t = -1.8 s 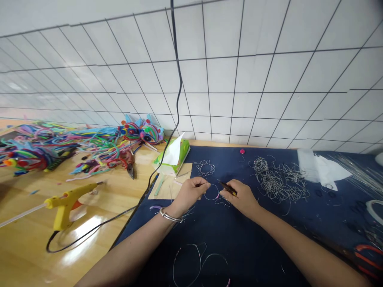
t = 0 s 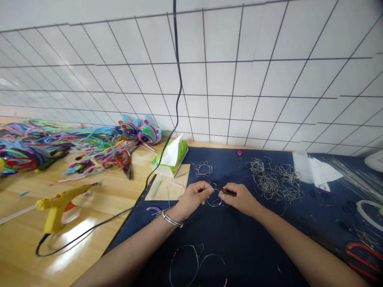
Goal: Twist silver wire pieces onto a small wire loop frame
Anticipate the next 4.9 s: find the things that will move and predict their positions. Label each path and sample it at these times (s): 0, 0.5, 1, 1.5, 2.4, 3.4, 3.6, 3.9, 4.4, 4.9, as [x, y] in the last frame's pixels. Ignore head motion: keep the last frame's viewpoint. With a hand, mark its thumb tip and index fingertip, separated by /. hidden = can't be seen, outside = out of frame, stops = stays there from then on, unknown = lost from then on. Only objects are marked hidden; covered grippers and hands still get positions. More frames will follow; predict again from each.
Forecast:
small wire loop with pink beads: [214, 199] [215, 203] [215, 208] [212, 212] [213, 205] [213, 205] [212, 205] [212, 204] [213, 201] [221, 189]
dark needle-nose pliers: [226, 191] [228, 190] [231, 188] [228, 196] [228, 195] [228, 195] [228, 195] [229, 193] [227, 193] [232, 184]
left hand: [213, 189]/[212, 194] [215, 192]/[214, 198] [216, 196]/[216, 200] [216, 202]/[215, 208] [214, 196]/[212, 199] [214, 196]/[215, 198] [215, 196]/[214, 199] [214, 196]/[215, 199] [214, 193]/[214, 197] [222, 184]/[222, 186]
right hand: [223, 195]/[224, 198] [224, 194]/[224, 195] [228, 193]/[229, 194] [229, 202]/[232, 202] [228, 200]/[235, 202] [226, 202]/[233, 205] [225, 202]/[234, 205] [226, 199]/[233, 203] [226, 197]/[231, 198] [230, 188]/[237, 191]

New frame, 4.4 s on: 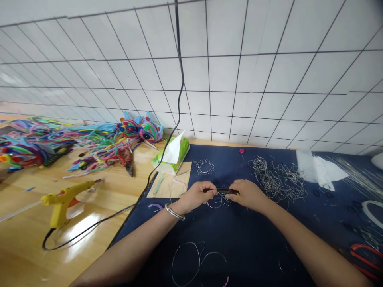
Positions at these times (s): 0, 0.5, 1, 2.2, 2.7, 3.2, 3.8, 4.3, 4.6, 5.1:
small wire loop with pink beads: [214, 199] [222, 187] [219, 185] stops
dark needle-nose pliers: [229, 191] [234, 183] [231, 184] [229, 183] [230, 183] [229, 183] [229, 183] [232, 184] [232, 186] [231, 183]
left hand: [215, 192]/[216, 196] [224, 182]/[224, 184] [221, 183]/[223, 185] [217, 184]/[219, 187] [217, 183]/[220, 185] stops
right hand: [227, 196]/[233, 196] [232, 186]/[239, 190] [229, 187]/[237, 192] [233, 185]/[237, 186] [233, 185]/[237, 185] [233, 185]/[237, 186] [233, 186]/[237, 186] [230, 188]/[238, 191] [230, 189]/[238, 193] [232, 186]/[238, 187]

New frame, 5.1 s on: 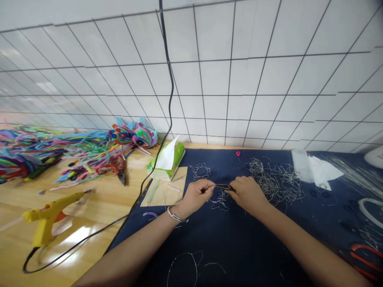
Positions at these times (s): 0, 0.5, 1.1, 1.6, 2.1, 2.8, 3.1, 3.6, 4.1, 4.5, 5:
dark needle-nose pliers: [227, 187] [227, 187] [227, 188] [226, 189] [228, 188] [229, 188] [228, 189] [237, 187] [239, 192] stops
right hand: [228, 191]/[234, 191] [228, 191]/[234, 192] [227, 193]/[235, 194] [227, 193]/[234, 194] [227, 192]/[234, 194] [226, 192]/[235, 196] [226, 193]/[235, 196] [238, 191]/[244, 190] [242, 196]/[247, 194] stops

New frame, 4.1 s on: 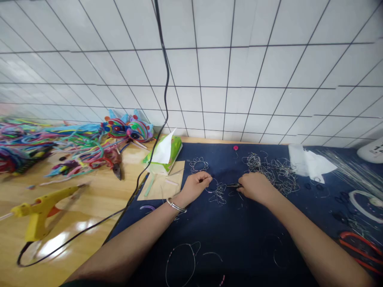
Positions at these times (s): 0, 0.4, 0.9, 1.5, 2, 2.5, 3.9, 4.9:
dark needle-nose pliers: [236, 186] [236, 186] [236, 186] [239, 182] [231, 180] [229, 179] [225, 182] [225, 183]
right hand: [239, 189]/[245, 187] [240, 188]/[245, 188] [237, 189]/[243, 187] [241, 185]/[248, 184] [235, 181]/[239, 183] [241, 180]/[238, 182] [230, 184]/[235, 185] [233, 184]/[235, 186]

